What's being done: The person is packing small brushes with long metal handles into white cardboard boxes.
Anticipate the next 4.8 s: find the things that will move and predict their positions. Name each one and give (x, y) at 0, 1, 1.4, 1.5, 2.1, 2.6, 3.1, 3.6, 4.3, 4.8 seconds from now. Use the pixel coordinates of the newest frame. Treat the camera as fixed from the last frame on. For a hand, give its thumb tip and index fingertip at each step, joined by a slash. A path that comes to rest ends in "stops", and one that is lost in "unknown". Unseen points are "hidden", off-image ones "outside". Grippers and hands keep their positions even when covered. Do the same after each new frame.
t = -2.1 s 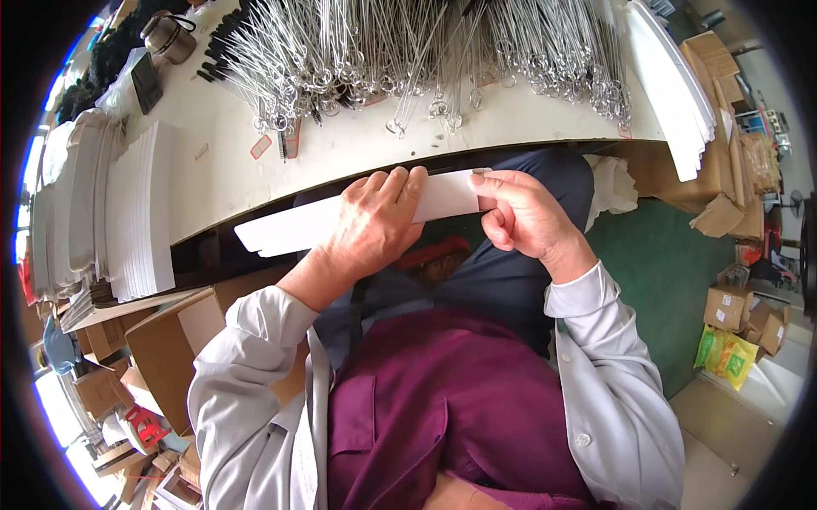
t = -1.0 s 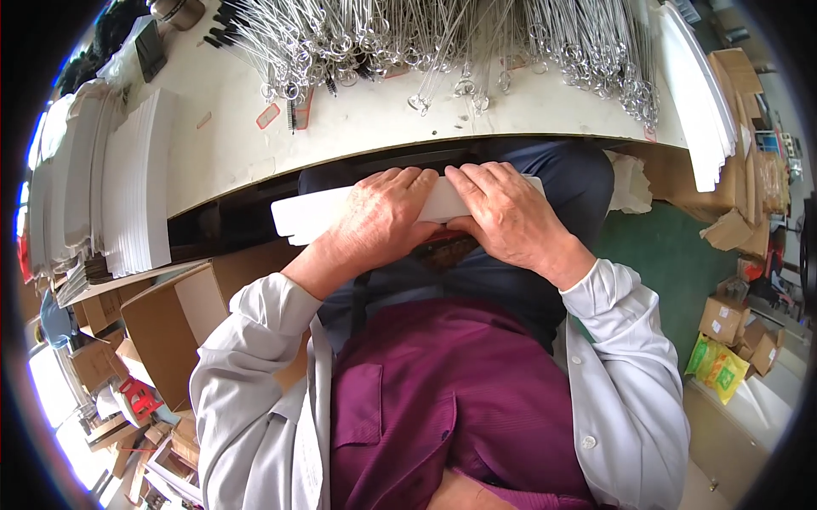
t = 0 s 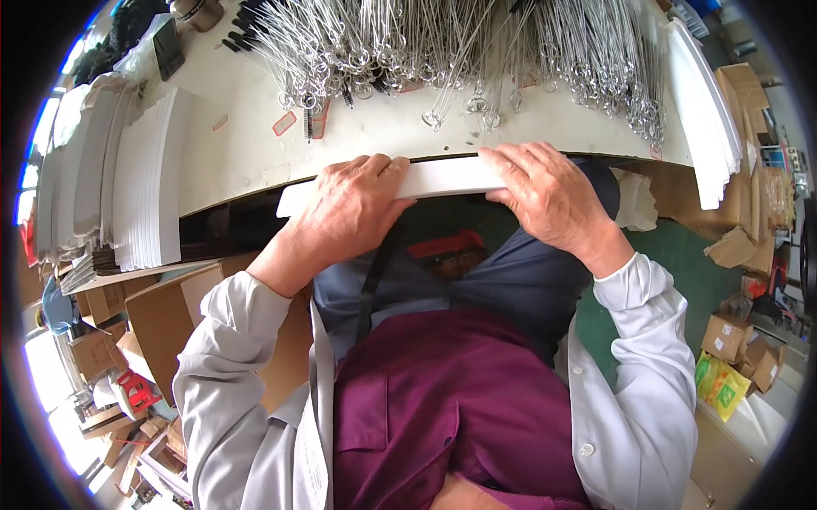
long white cardboard box: (424, 178) (421, 158) (412, 194) (409, 211) (427, 246) (417, 235) (398, 239) (415, 230) (425, 238) (435, 240)
left hand: (404, 205)/(403, 163) (387, 176)/(398, 137) (388, 211)/(393, 185) (383, 224)/(385, 208) (347, 265)/(348, 261) (296, 285)/(290, 257) (430, 257)/(423, 209) (436, 251)/(419, 198) (449, 254)/(436, 195) (449, 255)/(443, 213)
right hand: (494, 197)/(491, 153) (448, 170)/(440, 134) (430, 208)/(428, 190) (439, 218)/(442, 208) (504, 237)/(522, 237) (515, 228)/(524, 229) (461, 230)/(450, 208) (480, 210)/(494, 178) (450, 229)/(447, 237) (451, 233)/(465, 196)

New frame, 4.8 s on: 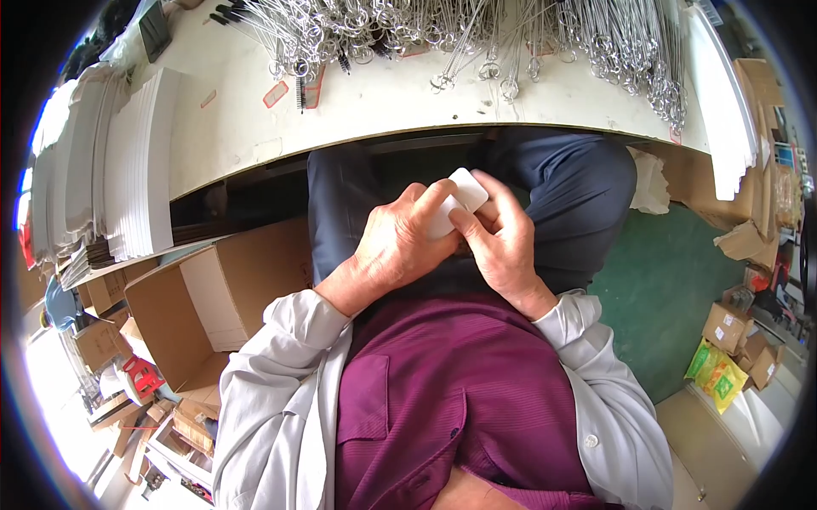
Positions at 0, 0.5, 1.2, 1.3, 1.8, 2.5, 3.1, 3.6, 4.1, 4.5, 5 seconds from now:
long white cardboard box: (440, 217) (437, 218) (442, 223) (441, 224) (439, 223) (400, 223) (213, 184) (216, 135) (214, 118) stops
bunch of black-bristled wire brushes: hidden hidden hidden hidden hidden (466, 32) (477, 15) (484, 9) (490, 16) (493, 9) (499, 11)
left hand: (455, 233)/(449, 187) (458, 229)/(437, 183) (455, 235)/(438, 195) (454, 237)/(440, 196) (454, 233)/(438, 192) (410, 247)/(389, 194) (229, 103)/(199, 109) (244, 46)/(217, 48) (454, 96)/(449, 80) (462, 93)/(462, 93) (479, 123)/(475, 132)
right hand: (458, 211)/(474, 170) (455, 207)/(452, 197) (460, 199)/(460, 208) (461, 199)/(461, 210) (440, 230)/(444, 191) (451, 190)/(449, 165) (464, 80)/(464, 87) (444, 62)/(458, 89) (474, 67)/(465, 82) (509, 69)/(489, 84) (527, 28)/(480, 25)

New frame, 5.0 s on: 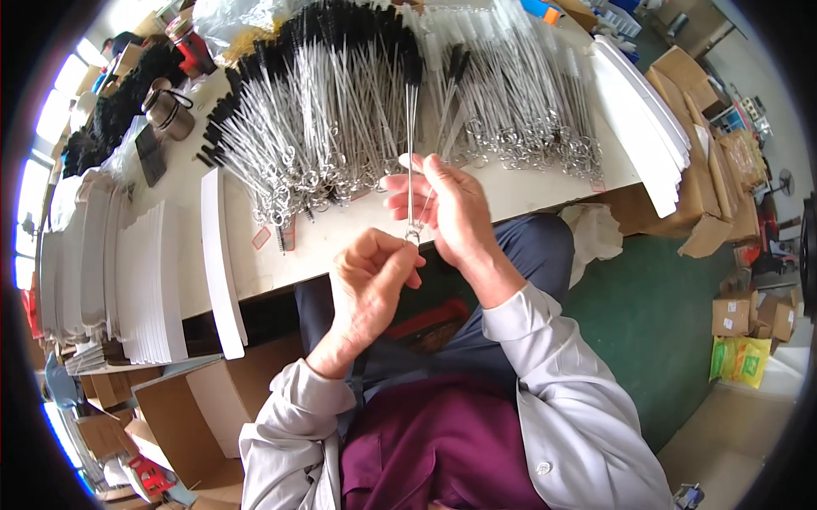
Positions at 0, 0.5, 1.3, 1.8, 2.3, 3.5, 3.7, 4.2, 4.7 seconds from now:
bunch of black-bristled wire brushes: (411, 147) (528, 110) (559, 128) (556, 127) (555, 112) (458, 105) (435, 208) (419, 213) (424, 212)
bunch of white-bristled wire brushes: hidden hidden hidden hidden (494, 108) (492, 175) (448, 251) (437, 242) (431, 235)
left hand: (410, 247)/(409, 255) (450, 261)/(447, 257) (496, 144)/(488, 129) (495, 152)/(488, 144) (508, 97)/(506, 92) (411, 24)/(425, 54) (395, 103)/(398, 118) (356, 141)/(356, 139) (354, 154)/(351, 153)
right hand: (434, 155)/(403, 159) (521, 142)/(494, 141) (549, 159)/(529, 163) (547, 159)/(528, 163) (547, 136)/(525, 141) (478, 153)/(448, 176) (447, 220)/(422, 245) (444, 258)/(425, 271) (465, 263)/(442, 275)

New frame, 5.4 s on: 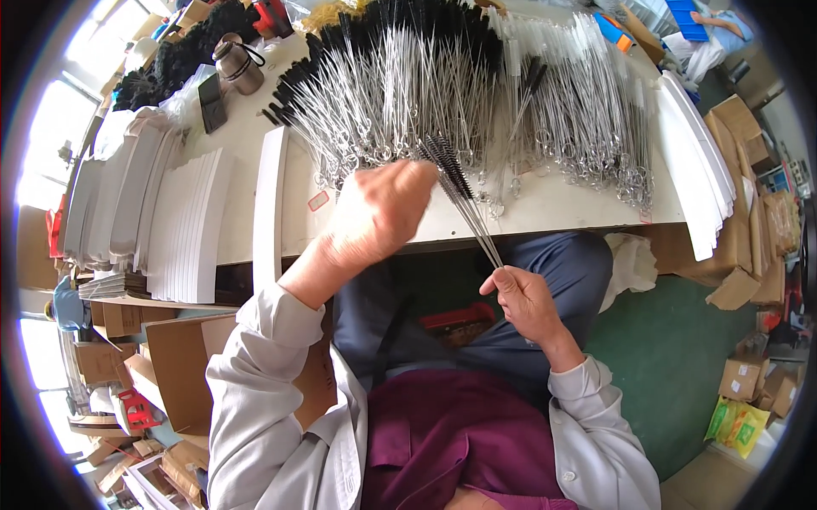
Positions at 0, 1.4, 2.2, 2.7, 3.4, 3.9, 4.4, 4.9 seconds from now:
long white cardboard box: (268, 210) (268, 210) (274, 209) (239, 219) (251, 216) (269, 213) (292, 221) (328, 217)
bunch of black-bristled wire brushes: (475, 223) (433, 253) (440, 250) (411, 276) (394, 297) (393, 294) (406, 283) hidden
bunch of white-bristled wire brushes: (484, 245) (445, 267) (448, 261) (422, 288) (411, 313) (416, 311) (420, 291) (433, 289)
left hand: (422, 184)/(428, 176) (407, 204)/(406, 180) (292, 219)/(265, 226) (235, 205)/(260, 191) (247, 196)/(269, 169) (275, 199)/(301, 175) (307, 216)/(330, 209) (361, 221)/(384, 216)
right hand: (500, 270)/(487, 292) (468, 290)/(467, 316) (472, 281)/(474, 310) (445, 305)/(452, 332) (432, 321)/(444, 357) (430, 312)/(442, 351) (407, 297)/(414, 305) (424, 263)/(425, 269)

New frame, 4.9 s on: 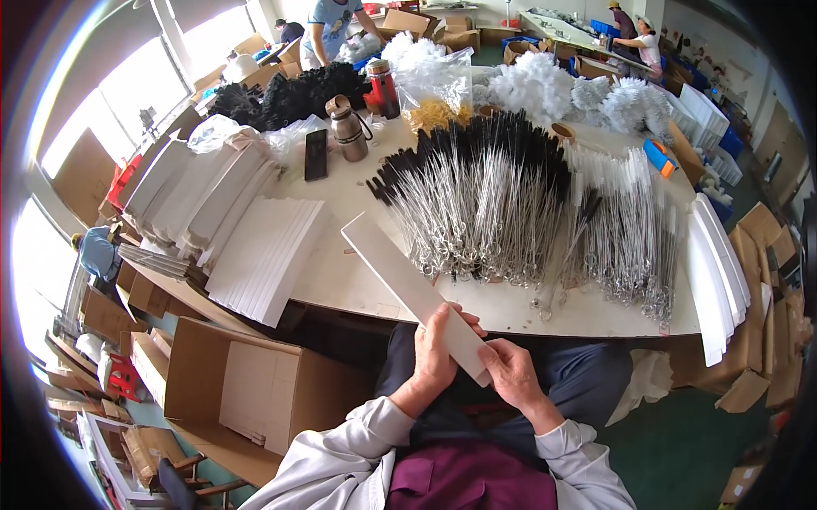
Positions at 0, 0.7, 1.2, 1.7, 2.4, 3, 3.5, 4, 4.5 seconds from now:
long white cardboard box: (416, 296) (423, 375) (452, 394) (447, 392) (437, 393) (443, 396) (446, 389) (433, 399) (429, 395)
bunch of white-bristled wire brushes: (483, 374) (500, 374) (503, 377) (499, 379) (495, 381) (483, 390) (487, 383) (472, 390) (489, 390)
left hand: (440, 306)/(456, 307) (468, 407)/(485, 366) (471, 400)/(475, 368) (468, 398)/(475, 366) (467, 398)/(476, 365) (458, 407)/(469, 372) (458, 404)/(466, 367) (447, 408)/(458, 370) (457, 405)/(472, 366)
right hand: (481, 352)/(478, 358) (478, 379)/(487, 380) (523, 356)/(508, 364) (512, 366)/(505, 366) (506, 366)/(503, 367) (489, 378)/(485, 377) (498, 373)/(495, 369) (484, 381)/(482, 381) (504, 377)/(501, 377)

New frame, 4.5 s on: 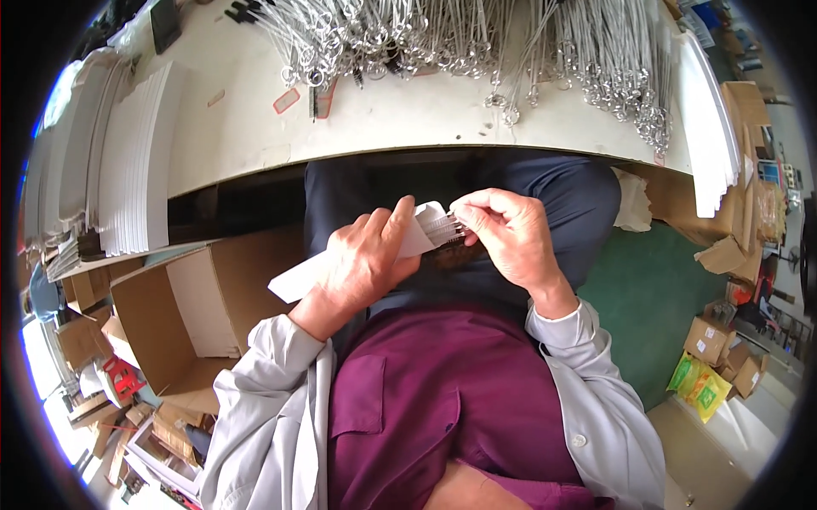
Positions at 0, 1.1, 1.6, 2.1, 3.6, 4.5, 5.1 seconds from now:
long white cardboard box: (361, 252) (406, 243) (411, 238) (413, 239) (406, 237) (342, 258) (159, 178)
left hand: (404, 252)/(411, 197) (418, 254)/(410, 203) (432, 248)/(417, 199) (428, 250)/(417, 206) (418, 246)/(402, 206) (341, 260)/(337, 244) (159, 141)/(145, 133)
right hand: (460, 208)/(454, 206) (428, 246)/(424, 222) (445, 225)/(436, 213) (435, 231)/(430, 220) (410, 247)/(409, 205) (430, 191)/(417, 178) (416, 222)/(407, 218)

